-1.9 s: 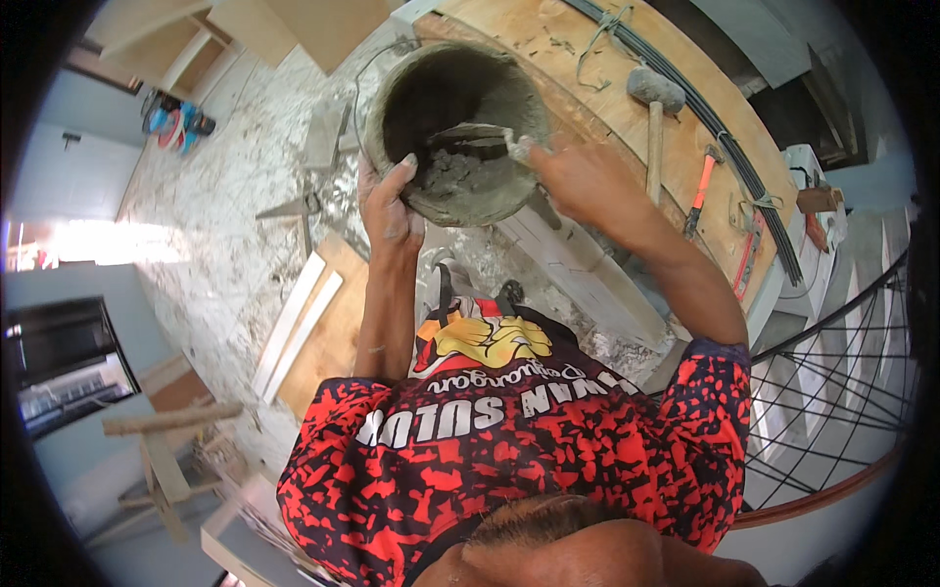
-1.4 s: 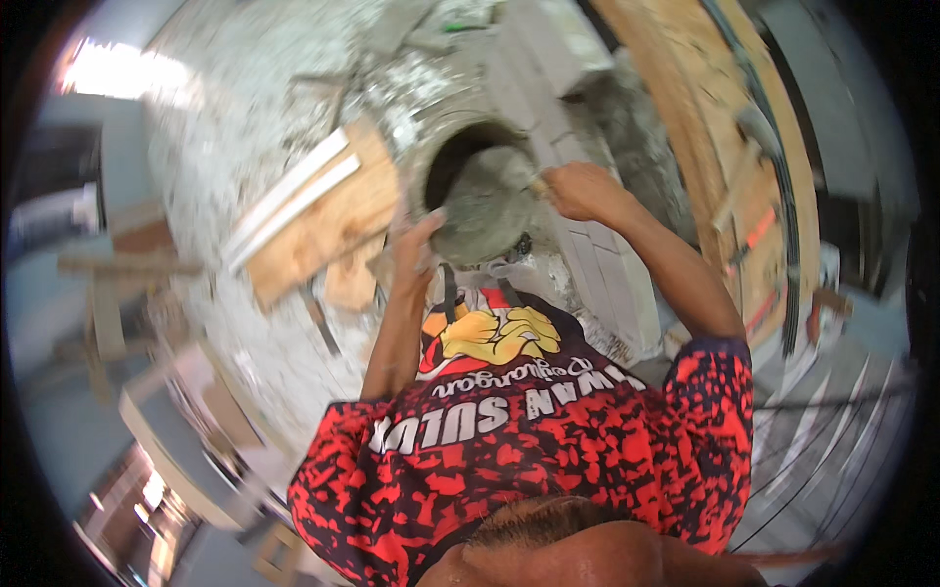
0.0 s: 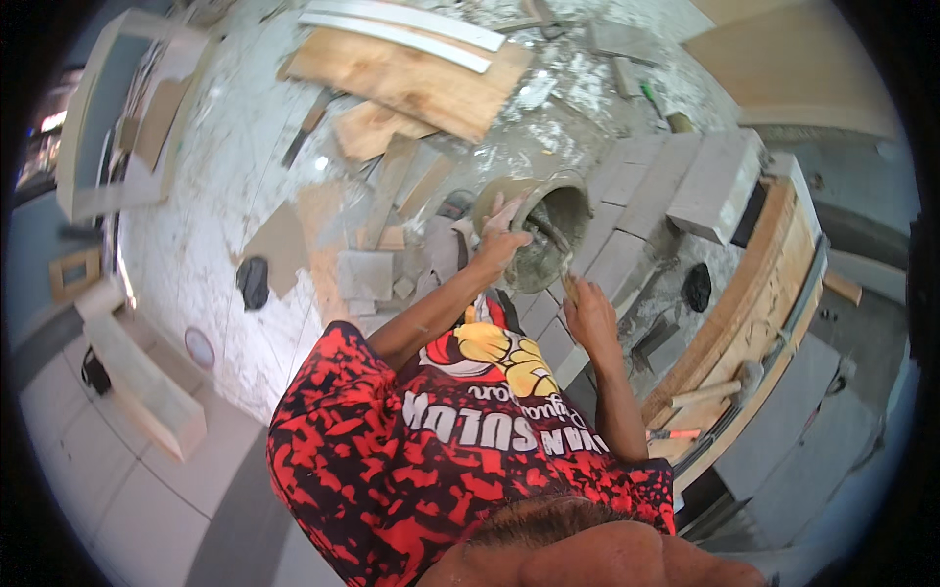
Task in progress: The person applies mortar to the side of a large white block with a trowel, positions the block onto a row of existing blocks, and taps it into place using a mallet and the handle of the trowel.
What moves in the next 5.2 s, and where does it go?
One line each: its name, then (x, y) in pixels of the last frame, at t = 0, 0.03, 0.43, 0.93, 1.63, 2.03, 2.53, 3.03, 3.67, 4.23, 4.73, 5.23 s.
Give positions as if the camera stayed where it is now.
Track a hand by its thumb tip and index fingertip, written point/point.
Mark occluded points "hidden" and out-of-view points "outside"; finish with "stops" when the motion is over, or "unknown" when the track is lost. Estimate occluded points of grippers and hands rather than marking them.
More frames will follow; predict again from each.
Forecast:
round mortar bucket: (538, 232) (543, 233) (556, 232) (554, 205) (553, 185) (557, 188) (554, 217) (550, 205) stops
trowel with wooden handle: (560, 252) (571, 250) (552, 264) (565, 231) (581, 303) (581, 303) (572, 248) (570, 220) (554, 213) (543, 207) (565, 215) (558, 227)
left hand: (531, 240)/(530, 195) (533, 241)/(533, 196) (539, 232)/(550, 194) (537, 179)/(552, 166) (559, 154)/(565, 155) (553, 155)/(554, 157) (553, 192)/(559, 190) (553, 182)/(552, 179) (554, 172)/(554, 174) (555, 170)/(557, 173) (559, 176)/(557, 180) (566, 180)/(564, 184)
right hand: (575, 303)/(577, 280) (578, 296)/(581, 274) (552, 297)/(555, 288) (532, 261)/(536, 264) (413, 189)/(408, 191) (383, 242)/(380, 242) (539, 251)/(550, 253) (557, 232)/(564, 226) (528, 223)/(529, 221) (526, 228)/(531, 220) (541, 231)/(545, 230) (555, 248)/(560, 247)

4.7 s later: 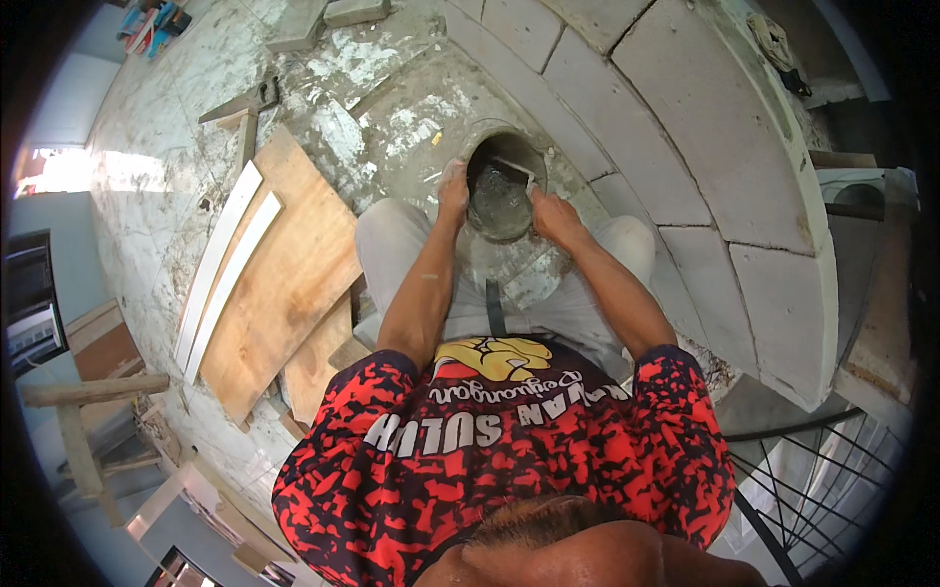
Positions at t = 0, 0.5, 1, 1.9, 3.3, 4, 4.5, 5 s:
round mortar bucket: (504, 185) (506, 186) (510, 185) (466, 180) (470, 181) (454, 176) (466, 177) (466, 180)
trowel with wooden handle: (523, 175) (540, 190) (508, 213) (506, 204) outside outside outside hidden
left hand: (459, 158)/(467, 162) (468, 149)/(476, 153) (472, 149)/(478, 155) (398, 160)/(395, 168) (420, 150)/(411, 149) (404, 149)/(394, 148) (420, 147)/(408, 148) (423, 145)/(409, 147)
right hand: (539, 213)/(538, 205) (571, 199)/(572, 190) (527, 233)/(530, 221) (528, 236)/(529, 233) outside outside outside unknown

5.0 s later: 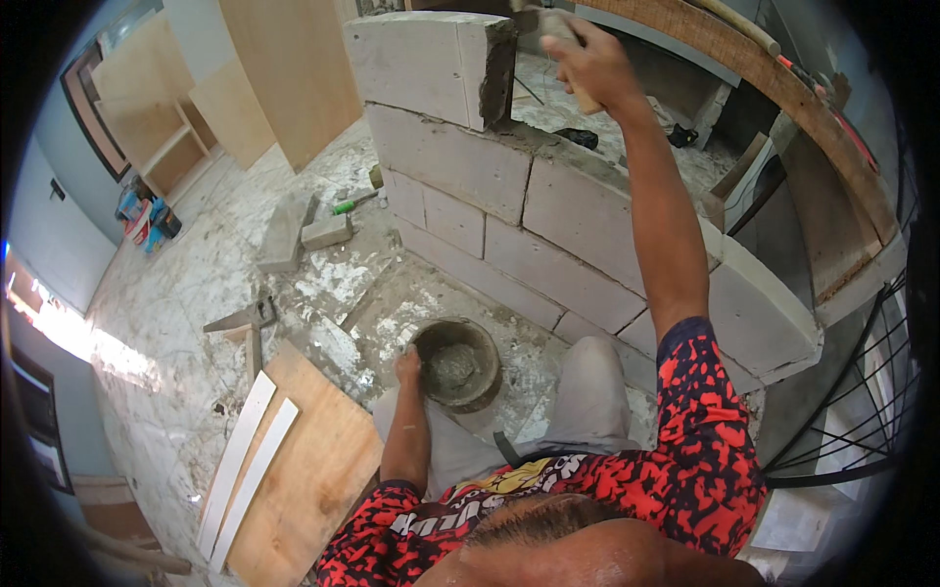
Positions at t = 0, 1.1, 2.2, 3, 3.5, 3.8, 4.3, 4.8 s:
trowel with wooden handle: (540, 25) (517, 139) (569, 133) (528, 77) (529, 162) (533, 142) (574, 126) (468, 118)
right hand: (550, 49)/(552, 26) (511, 191)/(521, 179) (577, 153)/(565, 147) (532, 99)/(513, 92) (557, 199)/(559, 174) (584, 157)/(572, 135) (571, 168)/(580, 158) (441, 115)/(436, 115)

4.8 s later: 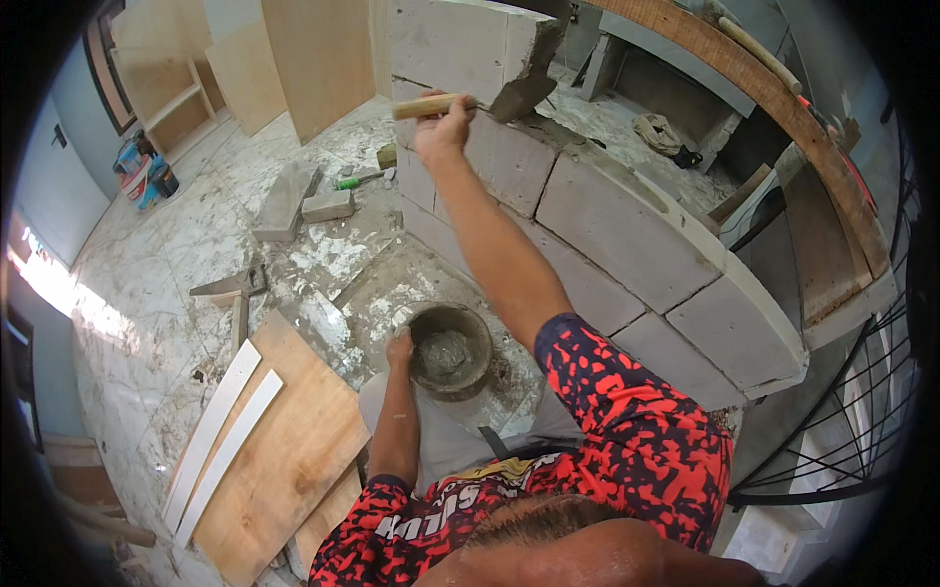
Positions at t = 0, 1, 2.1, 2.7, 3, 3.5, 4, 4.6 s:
trowel with wooden handle: (488, 106) (498, 191) (471, 347) (494, 354) (505, 295) (535, 163) (507, 123) (500, 103)
left hand: (406, 326)/(392, 329) (405, 330)/(391, 330) (414, 339)/(412, 330) (407, 340)/(402, 330) (396, 342)/(389, 333) stops
right hand: (463, 99)/(456, 99) (508, 206)/(503, 214) (491, 339)/(487, 334) (521, 374)/(516, 357) (527, 332)/(522, 309) (516, 199)/(534, 182) (485, 158)/(515, 138) (459, 144)/(493, 123)

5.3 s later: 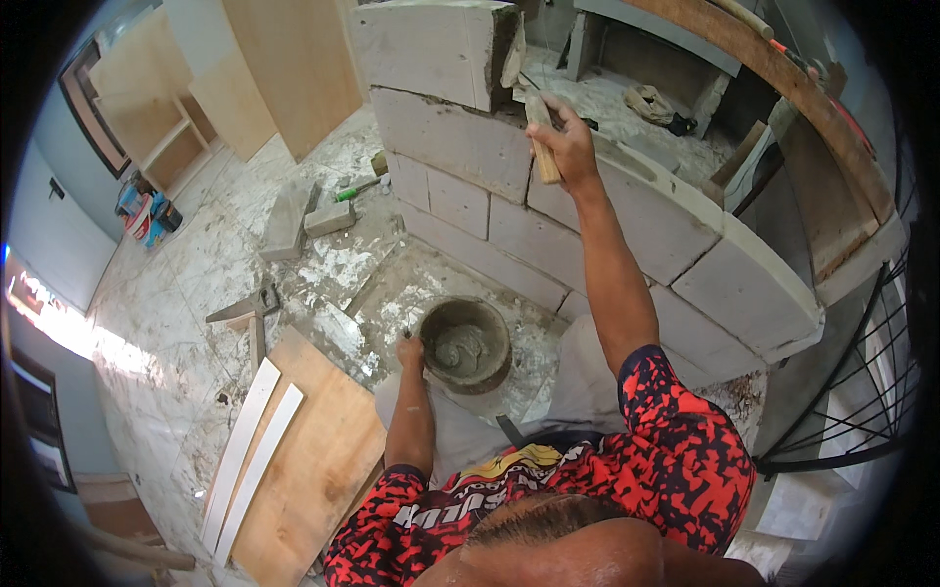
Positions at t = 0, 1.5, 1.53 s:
trowel with wooden handle: (521, 82) (566, 120) (567, 121)
right hand: (534, 128)/(540, 102) (584, 149)/(582, 135) (589, 154)/(586, 140)

